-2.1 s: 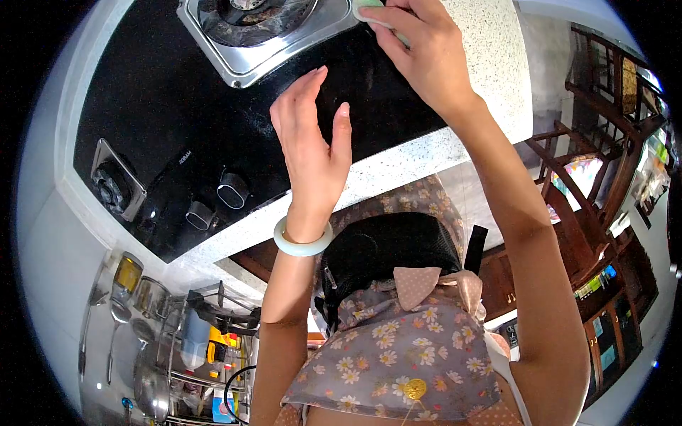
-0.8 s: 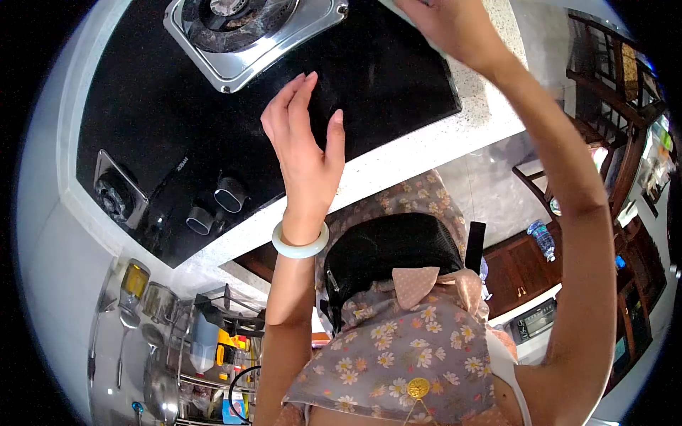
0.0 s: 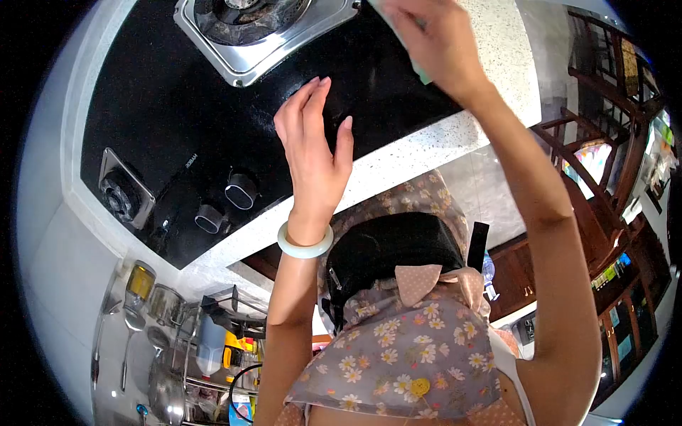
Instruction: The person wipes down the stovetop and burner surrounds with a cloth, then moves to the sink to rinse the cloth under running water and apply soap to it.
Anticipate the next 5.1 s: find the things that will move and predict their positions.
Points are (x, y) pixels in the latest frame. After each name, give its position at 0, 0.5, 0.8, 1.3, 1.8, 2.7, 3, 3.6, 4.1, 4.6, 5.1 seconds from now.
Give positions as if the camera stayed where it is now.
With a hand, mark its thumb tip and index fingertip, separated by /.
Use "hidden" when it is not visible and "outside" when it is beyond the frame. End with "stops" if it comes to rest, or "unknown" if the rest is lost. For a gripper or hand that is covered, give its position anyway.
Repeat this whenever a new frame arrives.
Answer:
pale green cleaning cloth: (407, 45) (401, 52) (312, 66) (241, 74) (229, 82) (228, 83) (233, 75) (315, 149) (260, 122) (100, 82) (157, 19)
left hand: (347, 117)/(330, 80) (350, 120)/(333, 81) (314, 123)/(292, 94) (273, 151)/(246, 132) (262, 175)/(225, 157) (248, 186)/(216, 170) (255, 189)/(223, 172) (250, 158)/(246, 125) (245, 130)/(224, 127) (124, 79)/(115, 76) (157, 43)/(169, 12)
right hand: (393, 15)/(376, 2) (385, 14)/(375, 0) (314, 74)/(293, 60) (267, 92)/(241, 85) (247, 88)/(238, 82) (245, 92)/(245, 87) (252, 82)/(254, 79) (289, 106)/(266, 103) (266, 115)/(259, 102) (267, 108)/(245, 83) (289, 119)/(264, 102)

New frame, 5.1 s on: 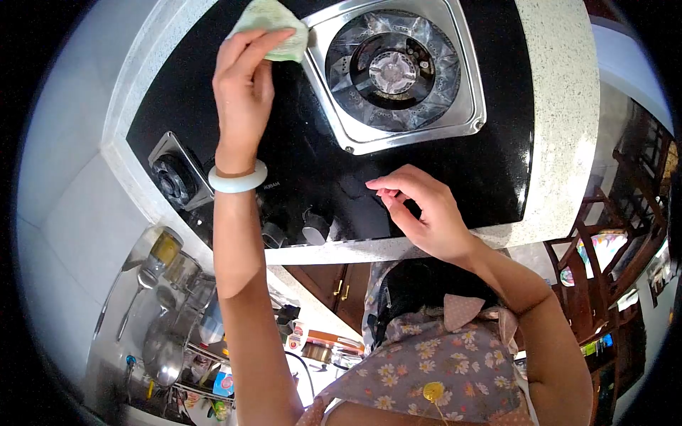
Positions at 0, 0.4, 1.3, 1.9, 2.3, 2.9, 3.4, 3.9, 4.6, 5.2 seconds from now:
pale green cleaning cloth: (271, 30) (271, 33) (291, 52) (295, 52) (322, 38) (308, 54) (324, 32) (284, 58) (293, 78) (296, 134)
left hand: (264, 58)/(290, 31) (259, 59)/(287, 34) (299, 75)/(309, 44) (309, 76)/(307, 43) (310, 55)/(321, 31) (312, 78)/(313, 52) (308, 45)/(329, 20) (277, 72)/(290, 53) (288, 107)/(315, 72) (259, 142)/(277, 110)
right hand: (389, 203)/(376, 185) (384, 199)/(371, 189) (380, 212)/(366, 196) (385, 212)/(367, 198) (385, 217)/(373, 203) (384, 214)/(366, 200) (386, 217)/(370, 202) (383, 223)/(365, 206) (384, 217)/(366, 203) (386, 209)/(367, 202)

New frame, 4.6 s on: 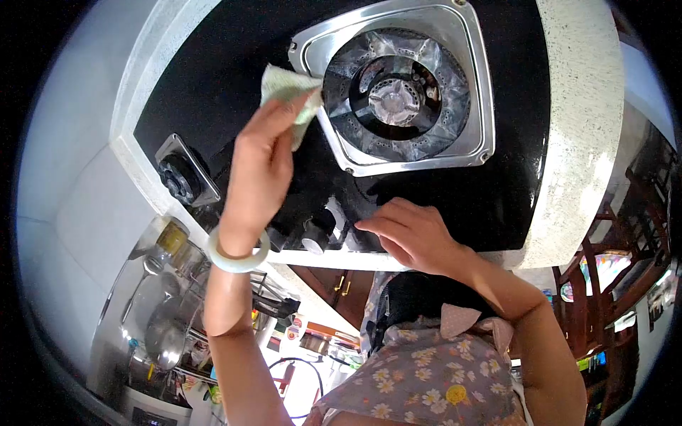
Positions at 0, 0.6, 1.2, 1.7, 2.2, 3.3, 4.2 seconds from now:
pale green cleaning cloth: (290, 98) (293, 156) (287, 84) (288, 89) (308, 168) (511, 165) (482, 252)
left hand: (286, 127)/(312, 93) (256, 165)/(274, 130) (286, 106)/(287, 83) (282, 109)/(290, 83) (311, 183)/(326, 158) (491, 183)/(504, 163) (449, 256)/(463, 241)
right hand: (381, 237)/(362, 224) (383, 230)/(364, 223) (380, 235)/(366, 226) (381, 230)/(365, 225) (384, 235)/(368, 232) (504, 276)/(496, 270) (508, 258)/(485, 237)

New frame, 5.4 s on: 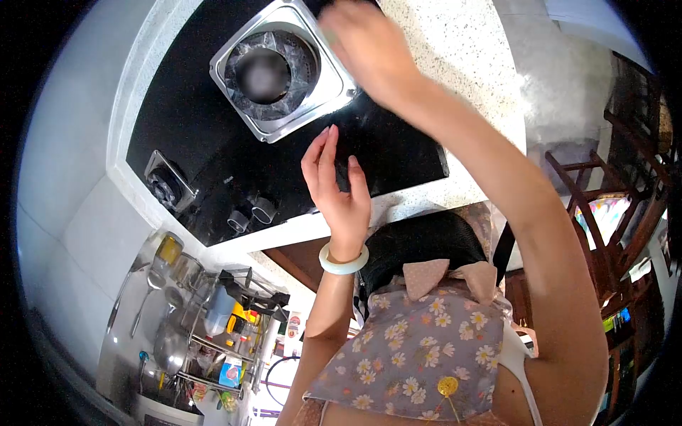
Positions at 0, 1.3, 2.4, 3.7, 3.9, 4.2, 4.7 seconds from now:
pale green cleaning cloth: (326, 34) (322, 95) (296, 140) (177, 174) (202, 208) (198, 199) (194, 202)
left hand: (350, 158)/(334, 128) (303, 162)/(274, 143) (260, 250)/(239, 239) (229, 234)/(212, 228) (219, 234)/(203, 227) (217, 233)/(201, 227) (213, 233)/(198, 228)
right hand: (336, 43)/(333, 33) (328, 102)/(319, 86) (303, 150)/(302, 138) (187, 176)/(179, 175) (209, 206)/(199, 203) (207, 201)/(199, 197) (203, 201)/(186, 204)

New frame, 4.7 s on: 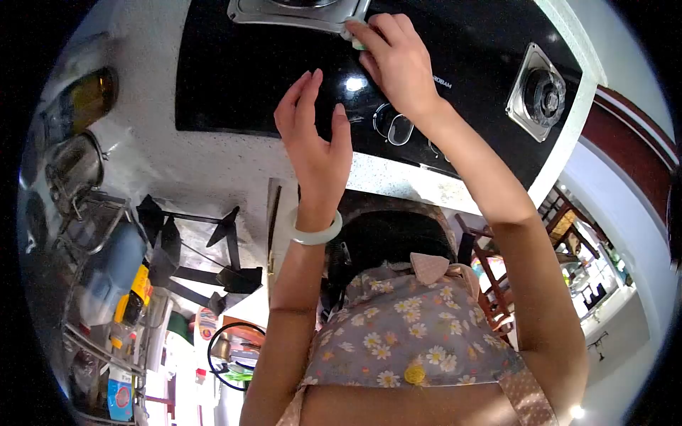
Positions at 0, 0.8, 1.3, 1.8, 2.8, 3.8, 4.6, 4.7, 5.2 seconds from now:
pale green cleaning cloth: (355, 37) (368, 40) (355, 38) (353, 36) (353, 36) (301, 78) (225, 42) (230, 39) (228, 44)
left hand: (339, 106)/(324, 73) (320, 103)/(302, 70) (318, 103)/(301, 69) (322, 105)/(307, 72) (333, 101)/(318, 65) (288, 82)/(275, 74) (230, 57)/(219, 29) (233, 53)/(222, 27) (230, 61)/(220, 38)
right hand: (367, 53)/(347, 24) (371, 47)/(356, 28) (373, 49)/(351, 29) (367, 45)/(352, 26) (371, 50)/(349, 30) (304, 41)/(307, 44) (237, 28)/(225, 18) (239, 29)/(224, 19) (243, 34)/(230, 24)

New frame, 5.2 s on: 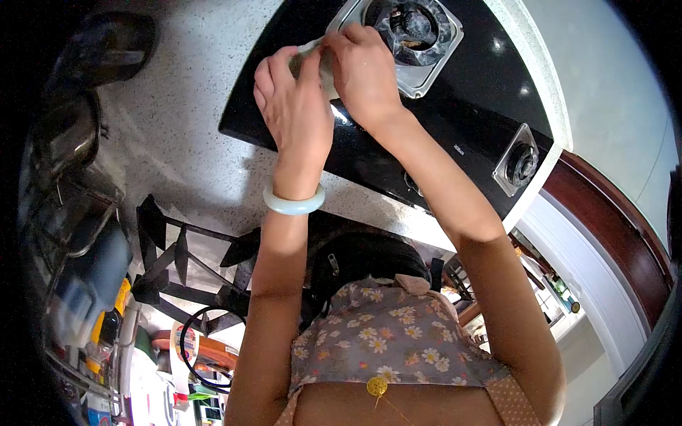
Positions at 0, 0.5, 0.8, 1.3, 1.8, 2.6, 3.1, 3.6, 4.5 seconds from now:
pale green cleaning cloth: (318, 64) (319, 56) (346, 113) (489, 30) (477, 28) (474, 39) (459, 98) (432, 93) (344, 115)
left hand: (314, 82)/(316, 54) (327, 79)/(322, 49) (339, 96)/(331, 71) (357, 94)/(344, 61) (359, 93)/(345, 61) (357, 90)/(344, 60) (353, 91)/(346, 62) (316, 117)/(305, 89) (286, 138)/(269, 109)
right hand: (334, 60)/(326, 43) (336, 47)/(336, 34) (363, 86)/(363, 77) (486, 43)/(489, 40) (479, 44)/(477, 37) (486, 44)/(483, 41) (423, 114)/(422, 109) (413, 127)/(418, 111) (366, 111)/(356, 98)

